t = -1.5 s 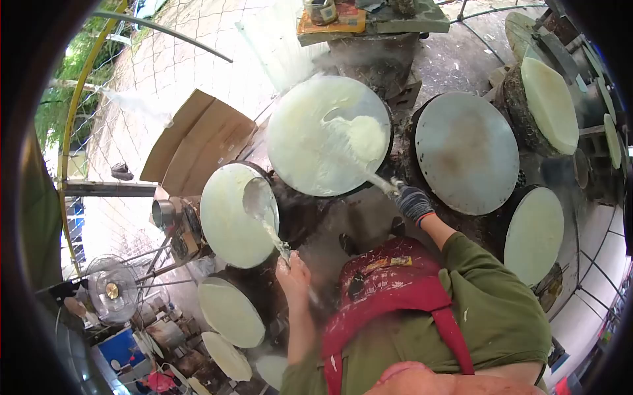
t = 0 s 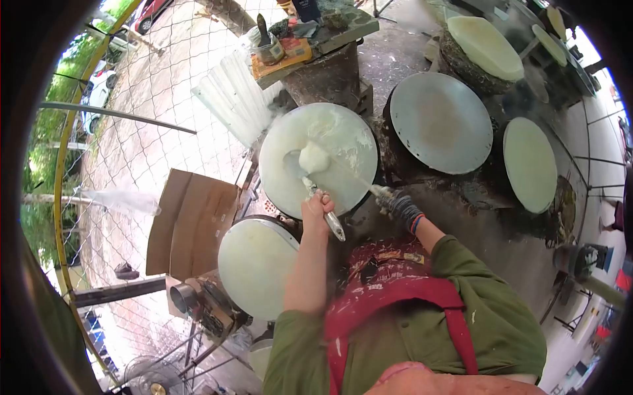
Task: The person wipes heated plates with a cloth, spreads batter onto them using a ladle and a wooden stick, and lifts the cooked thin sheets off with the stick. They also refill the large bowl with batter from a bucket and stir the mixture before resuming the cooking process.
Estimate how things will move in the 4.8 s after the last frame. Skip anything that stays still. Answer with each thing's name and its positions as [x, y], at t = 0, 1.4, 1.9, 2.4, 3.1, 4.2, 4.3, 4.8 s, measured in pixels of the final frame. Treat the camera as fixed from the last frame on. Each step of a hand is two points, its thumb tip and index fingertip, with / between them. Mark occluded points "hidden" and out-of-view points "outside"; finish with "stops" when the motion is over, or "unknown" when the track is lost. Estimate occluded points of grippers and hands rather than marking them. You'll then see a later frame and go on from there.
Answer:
metal ladle: [312, 188] [417, 71] [385, 126] [396, 151] [400, 166] [414, 171] [392, 179] [394, 215]
flat wooden spreading stick: [358, 178] [466, 115] [474, 117] [461, 108] [443, 96] [444, 150] [407, 142] [459, 156]
left hand: [320, 189]/[325, 193] [438, 98]/[429, 94] [397, 150]/[391, 154] [410, 169]/[408, 176] [413, 176]/[411, 182] [428, 197]/[423, 197] [408, 202]/[406, 203] [410, 231]/[410, 233]
right hand: [376, 197]/[374, 193] [478, 149]/[477, 145] [484, 139]/[483, 135] [481, 125]/[479, 128] [475, 117]/[472, 117] [451, 173]/[443, 174] [428, 177]/[424, 177] [467, 180]/[468, 180]

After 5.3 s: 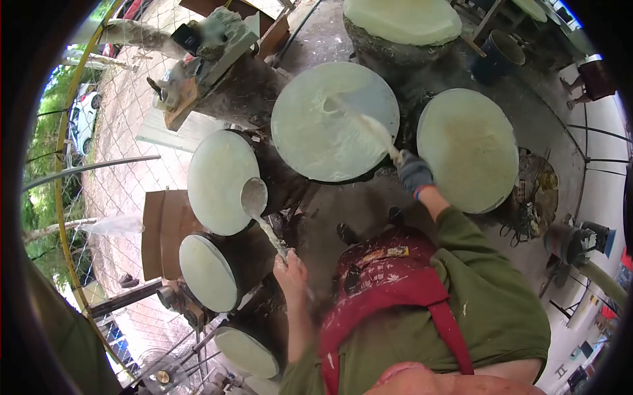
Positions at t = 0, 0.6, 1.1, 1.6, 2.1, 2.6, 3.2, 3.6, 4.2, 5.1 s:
metal ladle: [273, 237] [283, 240] [290, 218] [296, 181] [317, 155] [323, 167] [229, 307] outside outside outside
flat wooden spreading stick: [369, 128] [341, 65] [376, 131] [383, 119] [358, 161] [361, 164] [327, 203] [235, 329] [225, 357] outside
thin round cooked sheet: [247, 352] [247, 352] [247, 352] [247, 352] [247, 352] [247, 352] [247, 352] [247, 352] [254, 342] [277, 393]
left hand: [290, 250]/[295, 252] [300, 252]/[304, 254] [307, 232]/[312, 235] [310, 193]/[316, 198] [326, 158]/[328, 162] [330, 168]/[330, 171] [238, 320]/[248, 322] outside/[271, 394] outside outside
right hand: [397, 161]/[400, 160] [380, 80]/[383, 71] [398, 162]/[396, 168] [401, 144]/[398, 145] [380, 184]/[378, 182] [388, 185]/[388, 186] [372, 219]/[369, 214] [262, 326]/[258, 320] [226, 346]/[214, 341] outside

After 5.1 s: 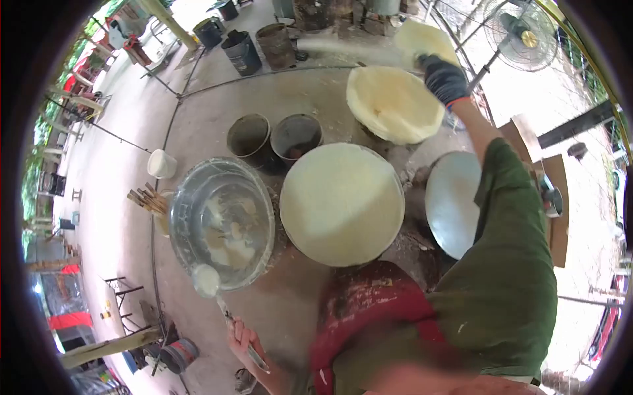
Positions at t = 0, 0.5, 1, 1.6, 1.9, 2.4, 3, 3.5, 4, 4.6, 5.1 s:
metal ladle: [226, 312] [221, 327] [199, 276] [199, 263] [197, 283] [203, 258] [209, 260] [196, 304] [124, 290] [107, 254] [180, 267]
flat wooden spreading stick: [361, 52] [334, 109] [235, 245] [212, 268] [219, 292] [211, 270] [219, 273] [213, 325] [212, 338] [245, 295] [337, 286]
left hand: [229, 327]/[233, 323] [227, 339]/[233, 334] [202, 276]/[204, 279] [204, 269]/[202, 271] [197, 292]/[195, 294] [203, 266]/[203, 270] [208, 270]/[209, 269] [193, 304]/[197, 311] [123, 293]/[128, 293] [105, 254]/[109, 255] [179, 273]/[187, 281]
right hand: [425, 65]/[423, 61] [373, 119]/[373, 106] [254, 256]/[256, 259] [225, 279]/[227, 284] [234, 309]/[236, 310] [219, 287]/[218, 291] [219, 290]/[216, 294] [222, 355]/[225, 353] [230, 384]/[235, 373] [249, 337]/[253, 329] [328, 338]/[334, 329]

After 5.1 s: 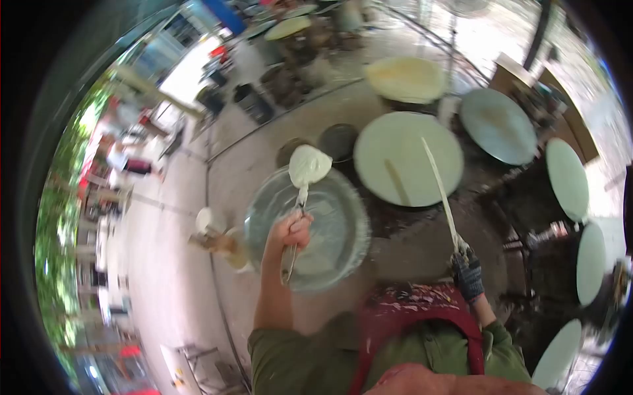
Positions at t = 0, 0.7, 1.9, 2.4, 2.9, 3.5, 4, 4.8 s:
metal ladle: [301, 202] [534, 106] [461, 109] [473, 135] [475, 148] [474, 121] [497, 151] [464, 149]
flat wooden spreading stick: [443, 197] [544, 133] [507, 111] [507, 106] [505, 100] [509, 120] [516, 130] [510, 135]
left hand: [299, 212]/[310, 218] [536, 109]/[536, 118] [473, 125]/[471, 126] [483, 148]/[482, 153] [486, 159]/[481, 163] [482, 130]/[478, 135] [502, 163]/[497, 165] [473, 165]/[472, 166]
right hand: [457, 257]/[458, 245] [549, 169]/[549, 168] [520, 136]/[520, 139] [527, 123]/[526, 126] [526, 117]/[523, 120] [530, 121]/[526, 123] [542, 137]/[537, 138] [510, 164]/[509, 166]

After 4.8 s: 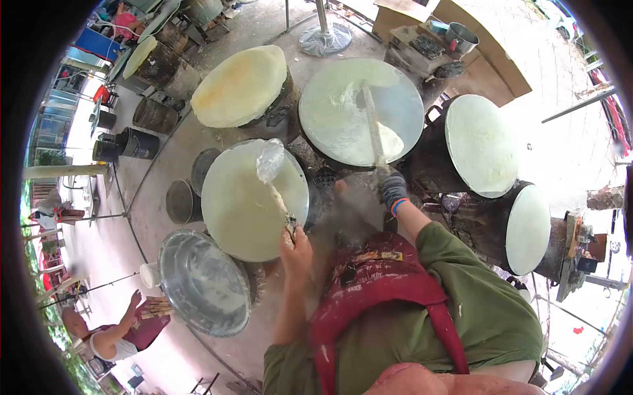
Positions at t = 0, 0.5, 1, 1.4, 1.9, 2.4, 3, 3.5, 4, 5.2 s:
metal ladle: [283, 209] [334, 200] [357, 185] [354, 192] [372, 172] [363, 167] [370, 134] [356, 139] [393, 158] [531, 336]
flat wooden spreading stick: [374, 128] [378, 159] [402, 112] [384, 60] [428, 100] [400, 109] [382, 142] [402, 110] [437, 194] [495, 373]
thin round cooked sheet: hidden hidden hidden hidden hidden hidden [542, 286] [542, 286] [542, 286] outside
left hand: [298, 229]/[300, 226] [351, 216]/[353, 214] [376, 201]/[376, 203] [373, 206]/[374, 209] [389, 187]/[391, 190] [378, 180]/[380, 186] [377, 139]/[378, 146] [348, 157]/[352, 160] [381, 164]/[391, 175] [532, 332]/[527, 343]
right hand: [377, 172]/[377, 171] [412, 171]/[413, 172] [430, 139]/[432, 140] [405, 87]/[408, 82] [444, 135]/[439, 139] [434, 132]/[430, 133] [406, 178]/[403, 179] [417, 153]/[413, 154] [443, 239]/[446, 234] [476, 373]/[474, 381]

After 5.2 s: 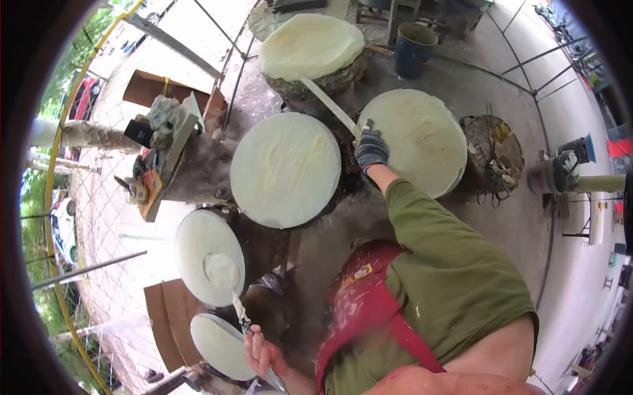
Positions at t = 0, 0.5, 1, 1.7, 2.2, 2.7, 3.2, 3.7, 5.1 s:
metal ladle: [241, 314] [232, 298] [236, 304] [314, 352] outside [472, 382] [474, 369] [495, 379] [508, 228]
flat wooden spreading stick: [331, 106] [376, 64] [348, 56] [328, 51] [402, 232] [432, 387] [445, 374] [481, 362] [487, 153]
thin round cooked sheet: [413, 141] [439, 150] [284, 22] [307, 48] stops
left hand: [242, 339]/[252, 331] [228, 315]/[239, 308] [242, 322]/[249, 311] [335, 368]/[330, 346] outside [480, 378]/[480, 377] [474, 368]/[477, 363] [503, 374]/[501, 374] [509, 240]/[516, 239]
right hand: [360, 141]/[371, 123] [412, 95]/[411, 83] outside [330, 44]/[331, 41] [322, 186]/[309, 184] [452, 372]/[442, 373] [464, 361]/[454, 361] [490, 338]/[486, 342] [511, 186]/[506, 180]

